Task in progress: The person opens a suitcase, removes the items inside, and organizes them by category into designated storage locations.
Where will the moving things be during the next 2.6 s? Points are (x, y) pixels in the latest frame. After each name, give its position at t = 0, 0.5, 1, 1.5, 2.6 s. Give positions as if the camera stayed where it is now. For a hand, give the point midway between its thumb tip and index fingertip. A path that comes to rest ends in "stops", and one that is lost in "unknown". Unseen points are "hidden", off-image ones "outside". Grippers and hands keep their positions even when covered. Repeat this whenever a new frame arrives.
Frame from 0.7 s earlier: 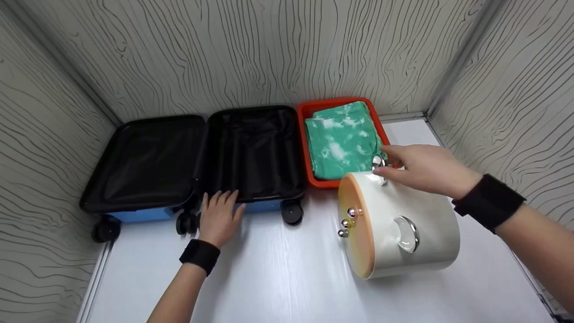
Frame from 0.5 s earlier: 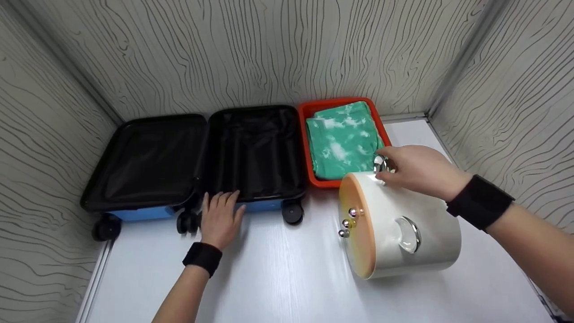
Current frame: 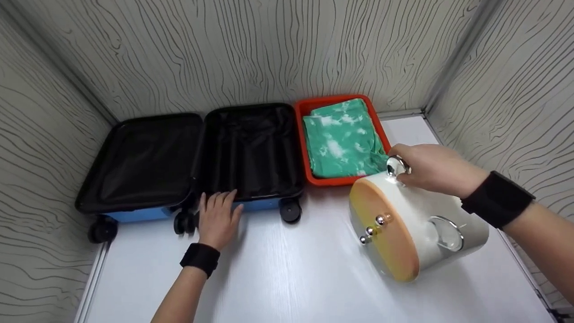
white oval organizer box with colored drawers: (415, 224) (430, 221) (444, 206) (455, 183) hidden
right hand: (401, 178) (425, 172) (442, 168) (443, 160) unknown

